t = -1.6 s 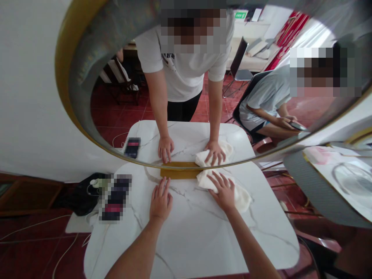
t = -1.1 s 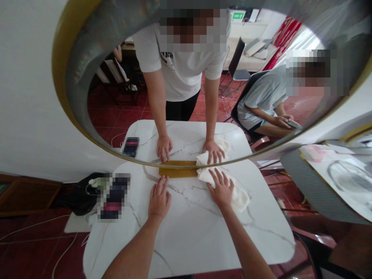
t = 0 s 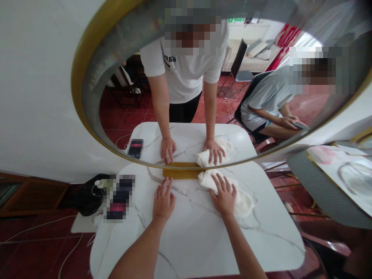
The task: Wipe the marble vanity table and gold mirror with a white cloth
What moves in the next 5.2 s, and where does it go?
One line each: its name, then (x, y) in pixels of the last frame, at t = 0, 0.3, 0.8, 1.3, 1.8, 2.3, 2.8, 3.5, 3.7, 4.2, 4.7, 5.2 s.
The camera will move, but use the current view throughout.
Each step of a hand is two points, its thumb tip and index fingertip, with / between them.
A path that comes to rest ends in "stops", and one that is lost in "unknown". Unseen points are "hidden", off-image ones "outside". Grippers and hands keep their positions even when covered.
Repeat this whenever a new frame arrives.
white cloth: (227, 193) (226, 192) (214, 191) (196, 191) (221, 193) (212, 191) (198, 190) (197, 188) (208, 189) (204, 189) (217, 188) (232, 187)
right hand: (212, 188)/(213, 176) (212, 189)/(211, 176) (199, 189)/(199, 177) (181, 195)/(180, 181) (202, 195)/(205, 181) (190, 191)/(196, 174) (180, 202)/(180, 183) (176, 198)/(175, 181) (188, 196)/(187, 180) (183, 199)/(183, 181) (197, 196)/(196, 179) (212, 187)/(212, 172)

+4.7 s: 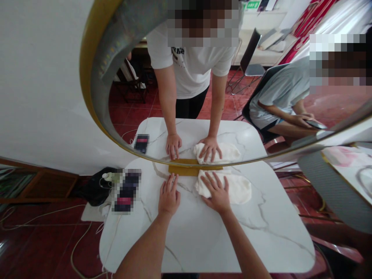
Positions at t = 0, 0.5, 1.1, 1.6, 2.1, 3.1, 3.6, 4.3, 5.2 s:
white cloth: (224, 187) (240, 187) (236, 190) (236, 187) (214, 187) (218, 189) (218, 189) (204, 187) (208, 187)
right hand: (203, 193)/(202, 177) (218, 185)/(218, 170) (214, 195)/(215, 178) (214, 186)/(216, 170) (192, 192)/(194, 175) (196, 192)/(198, 175) (195, 192)/(197, 175) (184, 194)/(184, 177) (186, 194)/(187, 176)

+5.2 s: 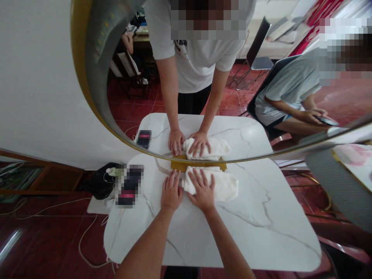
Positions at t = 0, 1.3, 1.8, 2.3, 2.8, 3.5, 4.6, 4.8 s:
white cloth: (211, 184) (211, 184) (239, 188) (209, 183) (237, 186) hidden (227, 192) (210, 193)
right hand: (189, 190)/(190, 173) (188, 189)/(189, 172) (214, 184)/(218, 170) (188, 187)/(188, 171) (214, 185)/(216, 170) unknown

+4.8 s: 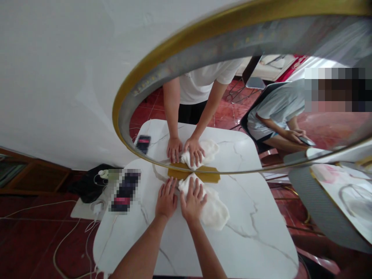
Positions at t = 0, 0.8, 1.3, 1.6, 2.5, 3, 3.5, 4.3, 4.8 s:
white cloth: (203, 202) (186, 207) (182, 207) (171, 198) (174, 195) (176, 196) (180, 206) (178, 199) (181, 207)
left hand: (174, 194)/(177, 180) (168, 194)/(172, 181) (185, 196)/(184, 182) (174, 186)/(166, 175) (178, 184)/(176, 170) (180, 183)/(177, 170) (184, 195)/(186, 179) (181, 187)/(180, 173) (185, 196)/(187, 180)
right hand: (183, 192)/(192, 179) (198, 193)/(199, 181) (194, 194)/(198, 179) (195, 193)/(198, 179) stops

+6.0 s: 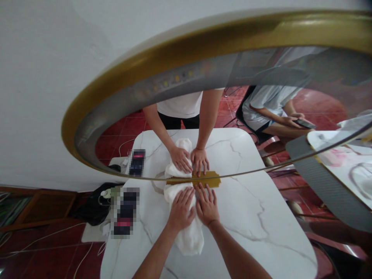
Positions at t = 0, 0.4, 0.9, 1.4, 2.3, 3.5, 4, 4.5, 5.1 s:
white cloth: (185, 218) (179, 216) (178, 218) (182, 220) (172, 211) (178, 217) (178, 221) (187, 233) (201, 256)
left hand: (192, 208)/(196, 191) (183, 204)/(185, 187) (181, 206)/(184, 189) (189, 210)/(192, 193) (175, 198)/(176, 182) (181, 202)/(181, 187) (176, 202)/(168, 192) (172, 215)/(167, 213) (190, 248)/(182, 236)

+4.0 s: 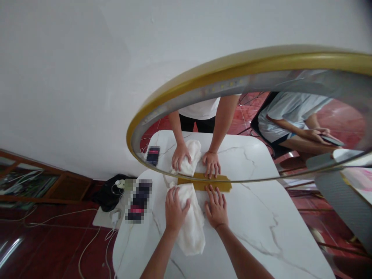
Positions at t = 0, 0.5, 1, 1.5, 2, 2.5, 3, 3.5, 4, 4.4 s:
white cloth: (187, 217) (195, 230) (208, 255) (302, 262) hidden hidden hidden outside outside outside
left hand: (187, 199)/(180, 188) (182, 211)/(177, 208) (197, 245)/(190, 233) (192, 208)/(190, 162) (183, 68)/(188, 97) (180, 66)/(187, 92) (180, 62)/(187, 93) (184, 67)/(191, 93) (182, 67)/(188, 92) (181, 66)/(188, 94)
right hand: (209, 203)/(208, 188) (206, 204)/(207, 190) (199, 257)/(194, 245) (264, 234)/(274, 216) unknown

